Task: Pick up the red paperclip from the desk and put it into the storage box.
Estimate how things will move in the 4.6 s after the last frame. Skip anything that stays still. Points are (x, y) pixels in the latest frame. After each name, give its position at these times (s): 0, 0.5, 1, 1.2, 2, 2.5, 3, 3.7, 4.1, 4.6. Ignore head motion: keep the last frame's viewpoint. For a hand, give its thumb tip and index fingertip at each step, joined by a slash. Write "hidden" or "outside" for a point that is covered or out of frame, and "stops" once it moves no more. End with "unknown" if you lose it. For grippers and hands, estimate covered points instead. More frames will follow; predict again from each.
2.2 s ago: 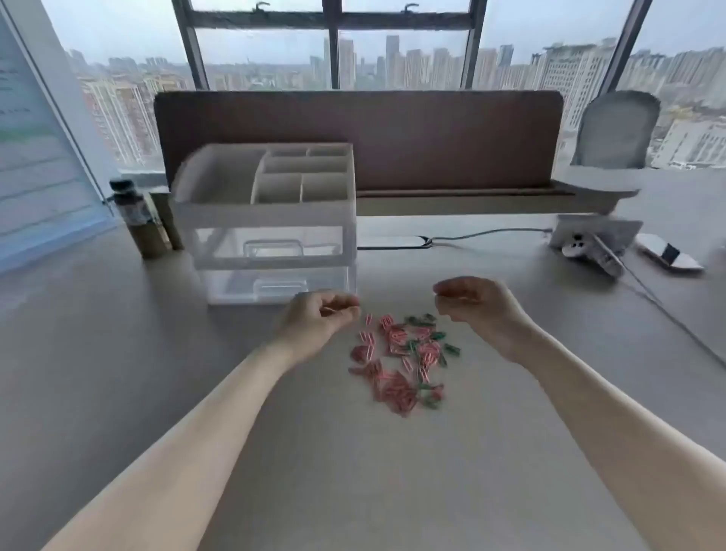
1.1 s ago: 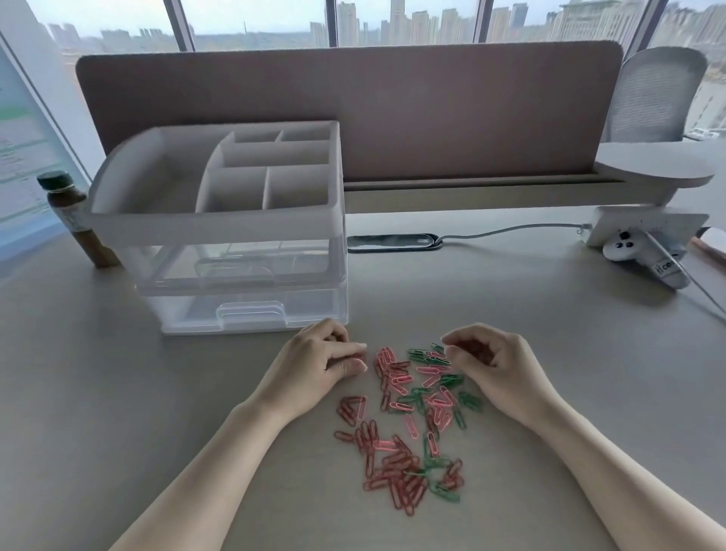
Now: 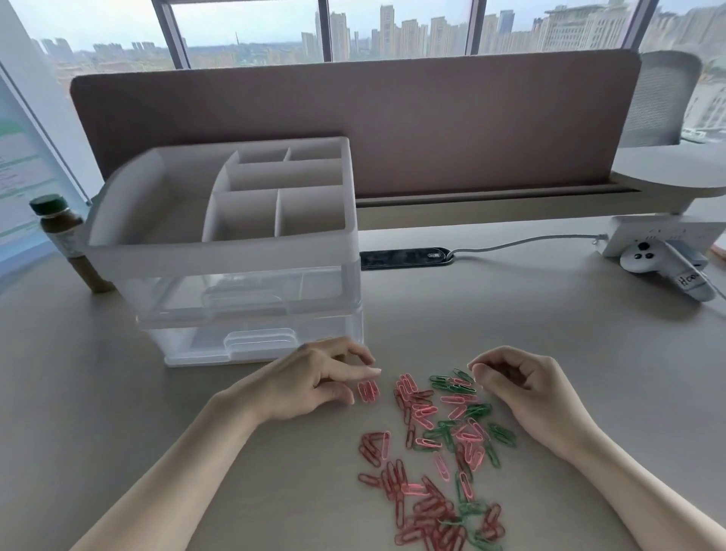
bunch of red paperclips: (368, 391) (367, 393) (319, 361) (323, 360) (341, 368) (362, 444) (359, 426) (355, 400) hidden hidden
bunch of red paperclips: (405, 386) (405, 386) (405, 386) (414, 389) (445, 394) (470, 398) (498, 391) hidden hidden hidden
left hand: (355, 395)/(384, 368) (371, 388)/(377, 387) (322, 354)/(335, 363) (327, 350)/(334, 357) (347, 358)/(349, 381) (363, 440)/(371, 430) (394, 435)/(383, 436) (363, 381)/(351, 390) (399, 408)/(408, 395) (399, 425)/(399, 419)
right hand: (476, 372)/(470, 373) (421, 366)/(427, 376) (401, 357)/(441, 378) (403, 380)/(420, 382) (424, 370)/(435, 384) (461, 385)/(474, 390) (496, 391)/(493, 375) (500, 352)/(507, 367) (497, 365)/(482, 383) (498, 363)/(484, 377)

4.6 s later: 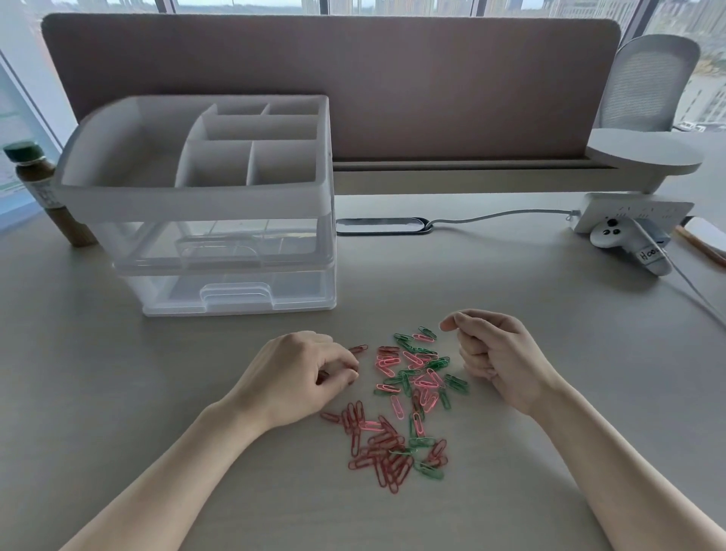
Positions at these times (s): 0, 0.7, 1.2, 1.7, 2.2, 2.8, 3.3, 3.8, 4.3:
bunch of red paperclips: hidden (382, 368) (359, 355) (333, 340) (338, 353) (344, 328) (348, 309) hidden hidden
bunch of red paperclips: hidden hidden (417, 351) (422, 334) hidden hidden hidden (417, 327) hidden
left hand: (361, 370)/(362, 365) (387, 363)/(384, 360) (362, 328)/(357, 346) (325, 341)/(334, 343) (341, 342)/(350, 342) (380, 361)/(377, 356) (346, 306)/(349, 321) (357, 293)/(355, 305) (346, 303)/(346, 318)
right hand: (458, 318)/(444, 330) (448, 321)/(437, 333) (405, 352)/(411, 354) (430, 337)/(436, 350) (454, 330)/(438, 315) (456, 317)/(444, 309) (415, 329)/(413, 328) (438, 321)/(421, 323) (448, 301)/(444, 320)

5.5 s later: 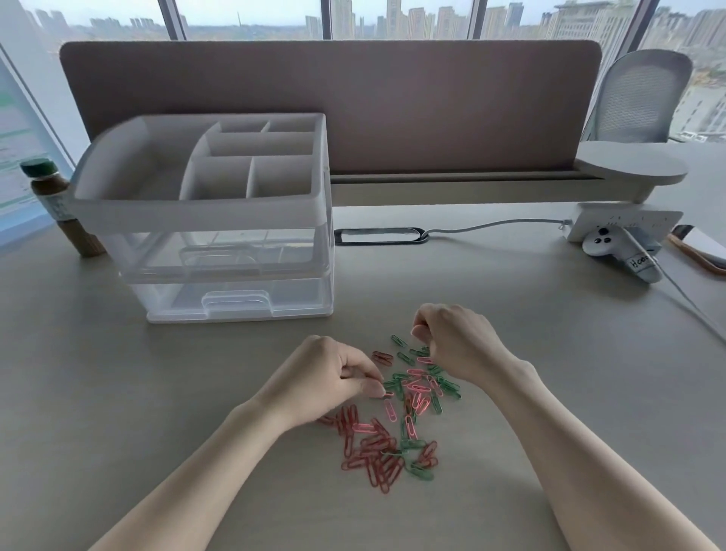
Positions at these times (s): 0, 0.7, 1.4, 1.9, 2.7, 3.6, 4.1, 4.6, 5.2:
bunch of red paperclips: hidden hidden (345, 342) (311, 377) (355, 420) (317, 371) hidden hidden hidden
bunch of red paperclips: hidden hidden hidden (416, 389) (411, 389) (394, 394) (471, 353) hidden hidden
left hand: (386, 392)/(384, 382) (384, 382)/(375, 381) (347, 332)/(337, 356) (318, 368)/(340, 356) (363, 408)/(354, 403) (325, 367)/(309, 363) (366, 361)/(373, 384) (394, 413)/(396, 422) (400, 421)/(384, 419)
right hand: (420, 326)/(420, 330) (451, 320)/(432, 323) (451, 339)/(439, 344) (401, 397)/(404, 399) (386, 405)/(388, 388) (391, 375)/(398, 392) (463, 352)/(470, 348) (486, 348)/(481, 336) (482, 350)/(476, 341)

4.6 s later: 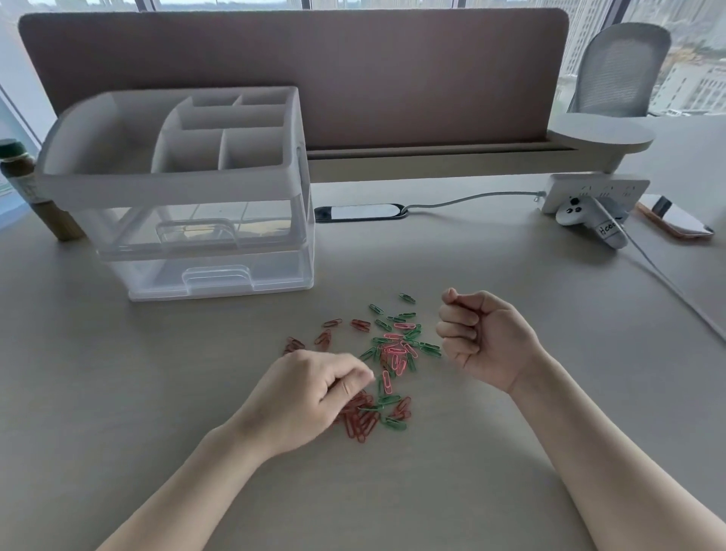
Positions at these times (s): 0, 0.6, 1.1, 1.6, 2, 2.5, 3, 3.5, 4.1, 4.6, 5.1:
bunch of red paperclips: hidden hidden hidden (315, 334) (318, 350) hidden hidden hidden hidden hidden hidden
left hand: (367, 369)/(371, 380) (374, 378)/(360, 378) (406, 372)/(391, 363) (320, 328)/(307, 335) (325, 333)/(320, 325) (369, 342)/(376, 337) (376, 370)/(381, 368) (379, 374)/(375, 375) (390, 374)/(396, 357) (363, 347)/(391, 321) (346, 327)/(371, 300)
right hand: (454, 307)/(451, 298) (450, 309)/(447, 302) (444, 305)/(439, 304) (449, 304)/(433, 315) (447, 305)/(431, 317) (446, 304)/(430, 317) (446, 305)/(430, 317) (445, 306)/(429, 318) (446, 306)/(429, 318) (446, 307)/(429, 319) (434, 325)/(409, 324)

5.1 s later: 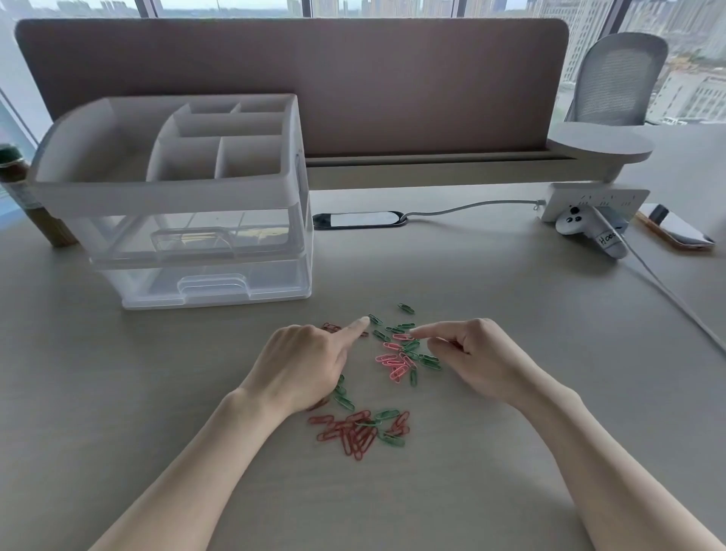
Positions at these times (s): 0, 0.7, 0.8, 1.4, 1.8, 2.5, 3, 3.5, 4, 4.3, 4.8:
bunch of red paperclips: hidden hidden hidden hidden hidden hidden hidden (383, 342) (371, 342) (401, 335) (455, 323)
green paperclip: (407, 309) (407, 309) (407, 309) (423, 303) (428, 307) stops
green paperclip: (373, 320) (370, 317) (361, 309) stops
left hand: (343, 339)/(369, 311) (361, 325)/(394, 310) (345, 320)/(375, 309) (343, 354)/(373, 336) (334, 339)/(353, 324) (341, 352)/(355, 342) (342, 342)/(354, 334) (340, 342)/(353, 335) (338, 333)/(348, 327) (340, 334)/(351, 327) (333, 300)/(348, 313)
right hand: (433, 337)/(408, 336) (446, 325)/(417, 316) (436, 323)/(404, 317) (451, 320)/(423, 303) (442, 359)/(407, 352) (474, 369)/(438, 374) (377, 385)/(403, 322) (376, 350)/(385, 335) (365, 336)/(390, 335) (386, 329)/(382, 330) (446, 321)/(456, 322)

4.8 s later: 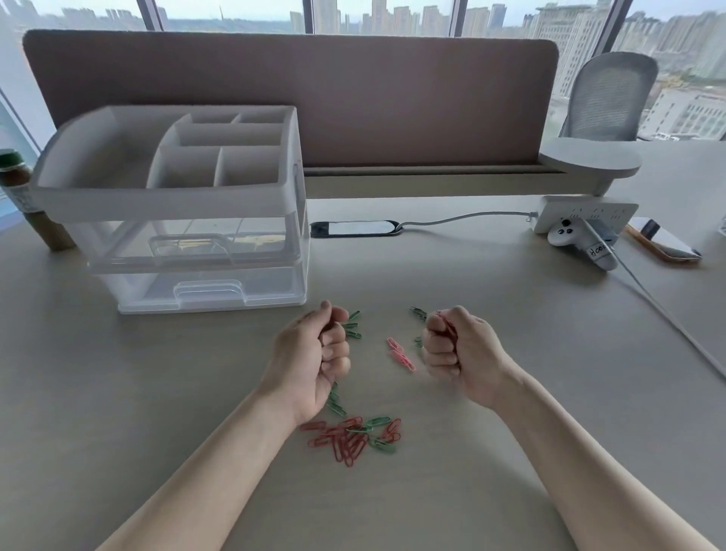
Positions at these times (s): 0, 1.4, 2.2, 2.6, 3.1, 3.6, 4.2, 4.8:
bunch of red paperclips: hidden hidden hidden hidden (238, 100) (256, 122) (233, 138) (257, 183)
bunch of red paperclips: (447, 331) (465, 326) (417, 304) (379, 225) (326, 115) hidden hidden (333, 112)
left hand: (327, 306)/(342, 320) (401, 330)/(389, 337) (285, 303)/(274, 318) (232, 262)/(217, 271) (219, 99)/(226, 99) (234, 110)/(257, 99) (170, 67)/(257, 81) (138, 62)/(206, 52)
right hand: (438, 329)/(448, 330) (453, 325)/(470, 333) (411, 314)/(428, 324) (355, 256)/(374, 264) (320, 132)/(328, 135) (335, 135)/(338, 131) (341, 143)/(343, 140) (328, 132)/(329, 128)

